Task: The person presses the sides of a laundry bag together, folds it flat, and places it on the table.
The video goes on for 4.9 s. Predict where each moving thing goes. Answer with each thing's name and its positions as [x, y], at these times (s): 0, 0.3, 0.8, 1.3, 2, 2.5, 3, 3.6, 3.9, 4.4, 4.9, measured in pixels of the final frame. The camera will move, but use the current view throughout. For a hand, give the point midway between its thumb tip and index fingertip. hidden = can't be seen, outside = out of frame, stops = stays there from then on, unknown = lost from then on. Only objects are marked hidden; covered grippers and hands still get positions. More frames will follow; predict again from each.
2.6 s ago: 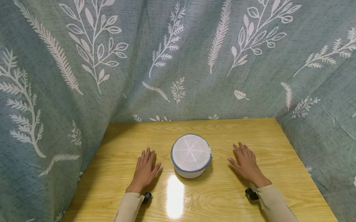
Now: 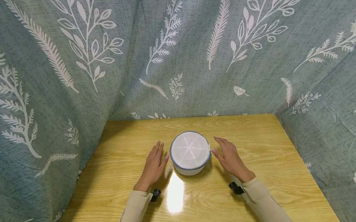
round white mesh laundry bag with blue trim: [190, 151] [190, 151] [190, 151] [190, 152] [190, 152] [190, 152] [189, 154] [188, 156] stops
left hand: [161, 149] [163, 148] [166, 147] [168, 148] [169, 149] [170, 150] [170, 151] [169, 154] [169, 156] stops
right hand: [208, 143] [206, 143] [204, 142] [202, 142] [201, 144] [200, 144] [199, 145] [197, 149] [197, 151] stops

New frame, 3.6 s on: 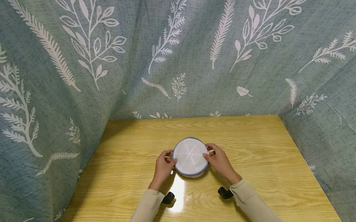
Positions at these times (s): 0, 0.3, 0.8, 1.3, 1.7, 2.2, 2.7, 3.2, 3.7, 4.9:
left hand: [171, 155] [171, 156] [171, 157] [172, 158] [172, 158] [171, 157] [182, 160] [186, 168] stops
right hand: [199, 149] [199, 151] [199, 153] [199, 153] [199, 154] [199, 153] [199, 155] [193, 164] [191, 167] [191, 167]

